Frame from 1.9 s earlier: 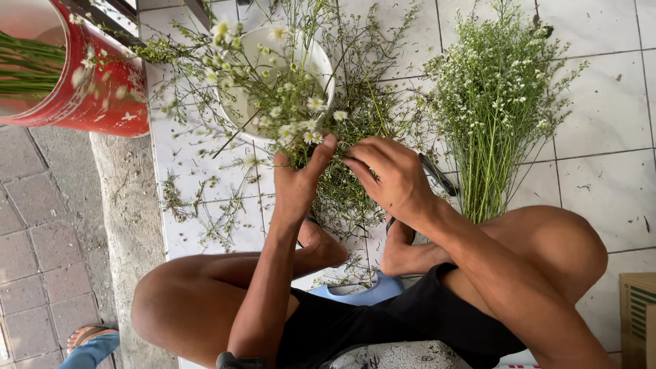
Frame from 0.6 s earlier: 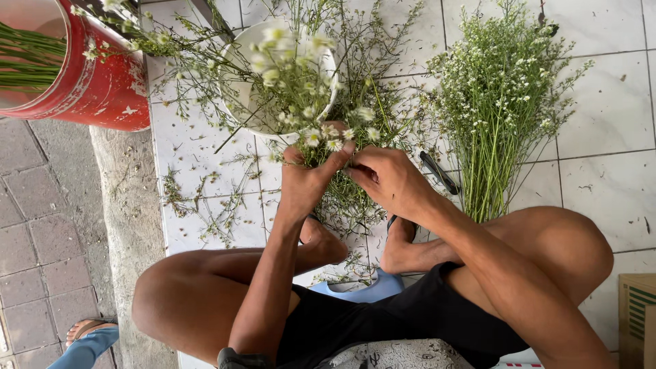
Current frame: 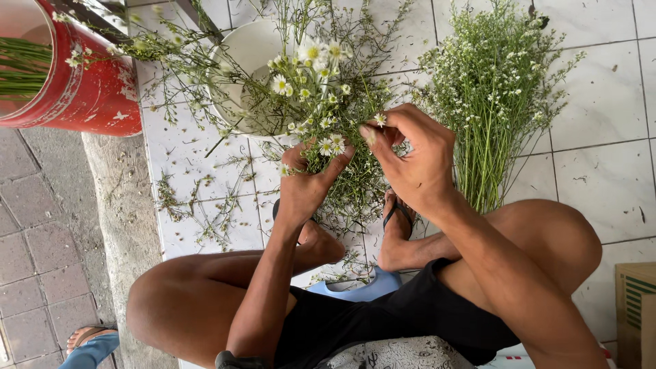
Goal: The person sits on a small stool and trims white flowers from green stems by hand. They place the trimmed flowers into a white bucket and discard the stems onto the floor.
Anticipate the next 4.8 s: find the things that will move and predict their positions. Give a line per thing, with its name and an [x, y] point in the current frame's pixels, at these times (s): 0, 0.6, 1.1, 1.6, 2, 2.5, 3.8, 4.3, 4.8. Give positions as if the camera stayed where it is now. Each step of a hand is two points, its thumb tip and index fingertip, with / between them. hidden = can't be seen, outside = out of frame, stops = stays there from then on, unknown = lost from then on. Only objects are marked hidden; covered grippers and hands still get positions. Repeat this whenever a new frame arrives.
small bunch of white flower stems: [314, 118] [310, 118] [313, 116] [294, 113] [306, 122] [318, 123] [319, 120] [314, 117] [312, 111]
left hand: [354, 150]/[347, 150] [352, 148]/[349, 145] [354, 150]/[353, 146] [332, 141]/[338, 129] [337, 134]/[344, 134] [345, 143]/[345, 145] [346, 136]/[354, 141] [340, 135]/[349, 136] [323, 128]/[333, 132]
right hand: [368, 128]/[372, 126] [369, 134]/[366, 132] [379, 126]/[376, 118] [389, 122]/[396, 112] [344, 166]/[342, 157] [351, 163]/[345, 161] [349, 161]/[343, 157] [353, 170]/[347, 168] [349, 166]/[353, 143]

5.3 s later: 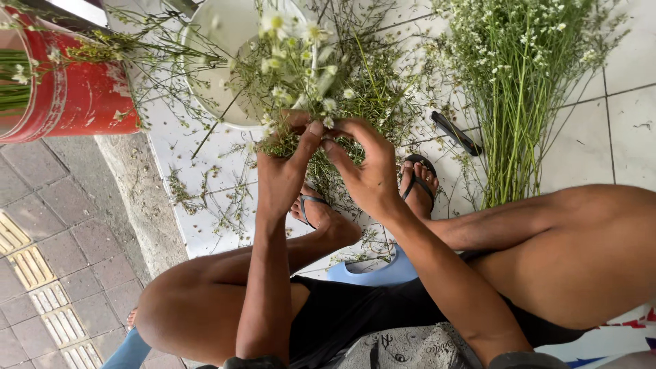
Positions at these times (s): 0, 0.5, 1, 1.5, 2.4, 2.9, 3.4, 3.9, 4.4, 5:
small bunch of white flower stems: [290, 94] [292, 101] [283, 110] [269, 101] [268, 110] [269, 105] [269, 103] [262, 100] [266, 119] [235, 125]
left hand: [321, 123]/[324, 120] [330, 127]/[332, 127] [315, 127]/[318, 124] [303, 120]/[308, 115] [318, 140]/[305, 116] [317, 134]/[313, 126] [320, 139]/[317, 135] [312, 130]/[309, 127] [328, 153]/[309, 117] [307, 126]/[303, 120]
right hand: [329, 141]/[326, 126] [324, 141]/[318, 135] [331, 177]/[327, 177] [333, 173]/[327, 170] [326, 156]/[320, 152] [336, 159]/[331, 155] [329, 157]/[325, 153] [334, 151]/[329, 145] [329, 150]/[321, 146] [338, 147]/[333, 143]

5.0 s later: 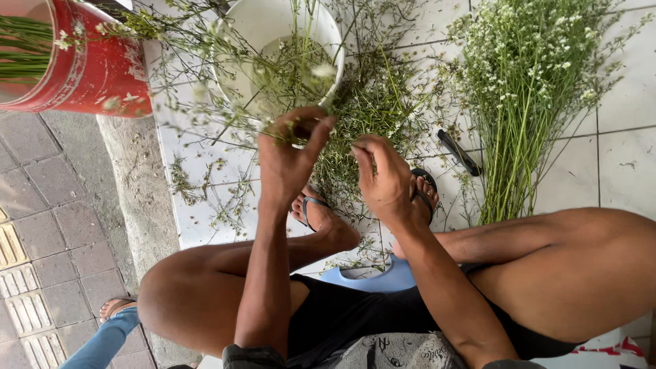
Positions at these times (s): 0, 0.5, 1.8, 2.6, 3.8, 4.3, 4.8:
small bunch of white flower stems: [269, 115] [272, 120] [278, 140] [282, 135] [280, 137] [281, 128] [265, 131]
left hand: [337, 123]/[333, 118] [332, 121]/[331, 118] [337, 122]/[339, 126] [333, 120]/[343, 123] [344, 124]/[349, 128] [350, 127]/[347, 130] [334, 122]/[332, 128]
right hand: [358, 149]/[355, 144] [342, 149]/[335, 149] [352, 145]/[349, 139] [348, 147]/[344, 142] [363, 137]/[356, 137] [352, 125]/[355, 124] [370, 110]/[372, 126]

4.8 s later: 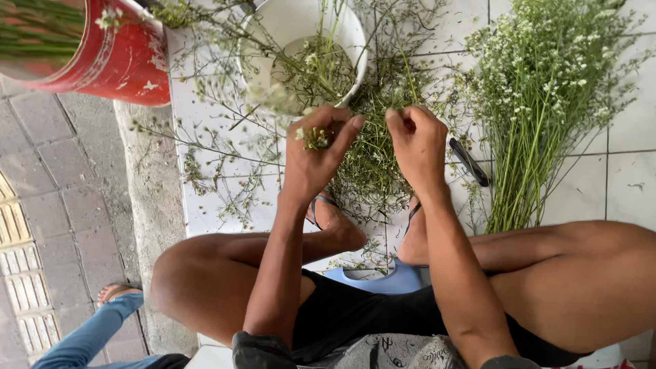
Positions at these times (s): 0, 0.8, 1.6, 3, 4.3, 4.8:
small bunch of white flower stems: [292, 123] [414, 80] [311, 104] [314, 104] [313, 103] [305, 97]
left hand: [360, 118]/[357, 125] [388, 175]/[377, 130] [383, 123]/[367, 99] [373, 129]/[368, 116] [358, 135]/[341, 152] [363, 110]/[354, 121]
right hand: [392, 112]/[392, 128] [414, 139]/[405, 134] [377, 131]/[369, 127] [376, 141]/[376, 137] [364, 138]/[364, 127] [371, 143]/[367, 140]

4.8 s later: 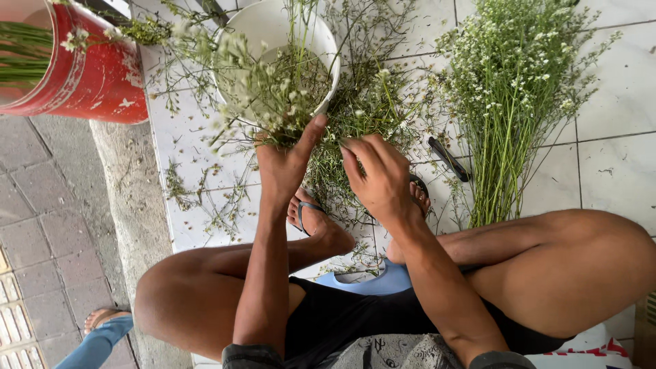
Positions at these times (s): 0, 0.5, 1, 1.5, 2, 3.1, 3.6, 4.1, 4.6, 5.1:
small bunch of white flower stems: [277, 108] [269, 106] [269, 105] [267, 105] [259, 107] [276, 112] [269, 111] [301, 105] [296, 118] [289, 133]
left hand: [335, 116]/[328, 127] [328, 116]/[325, 120] [318, 116]/[315, 117] [311, 103]/[322, 115] [295, 102]/[310, 109] [293, 108]/[318, 109] [282, 105]/[307, 105] [334, 126]/[315, 109] [334, 129]/[300, 117] [334, 142]/[332, 126]
right hand: [347, 148]/[343, 145] [351, 150]/[352, 144] [330, 164]/[330, 156] [332, 161]/[336, 156] [336, 160]/[341, 155] [331, 151]/[328, 150] [345, 147]/[343, 145] [348, 149]/[345, 145] [343, 158]/[339, 153] [367, 147]/[363, 142]

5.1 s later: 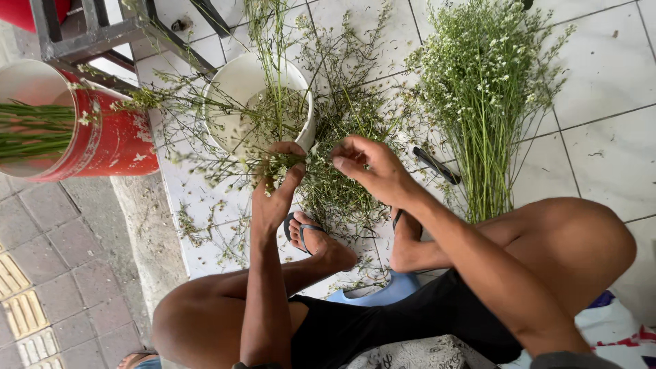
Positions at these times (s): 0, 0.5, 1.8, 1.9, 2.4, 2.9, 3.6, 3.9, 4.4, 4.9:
small bunch of white flower stems: [266, 164] [266, 161] [283, 180] [278, 179] [279, 184] [281, 182] [289, 175] [294, 170] [282, 162] [276, 165]
left hand: [305, 166]/[305, 153] [298, 155]/[300, 147] [321, 162]/[321, 157] [315, 154]/[316, 151] [320, 159]/[318, 152] [325, 157]/[322, 151] [330, 155]/[325, 155] [329, 158]/[326, 156] [325, 157]/[323, 157] [317, 154]/[315, 154]
right hand: [338, 166]/[334, 163] [357, 153]/[354, 151] [339, 166]/[332, 160] [348, 162]/[343, 160] [342, 165]/[338, 162] [334, 164]/[333, 159] [358, 164]/[354, 159] [345, 169]/[333, 165] [342, 177]/[335, 175] [341, 177]/[334, 173]

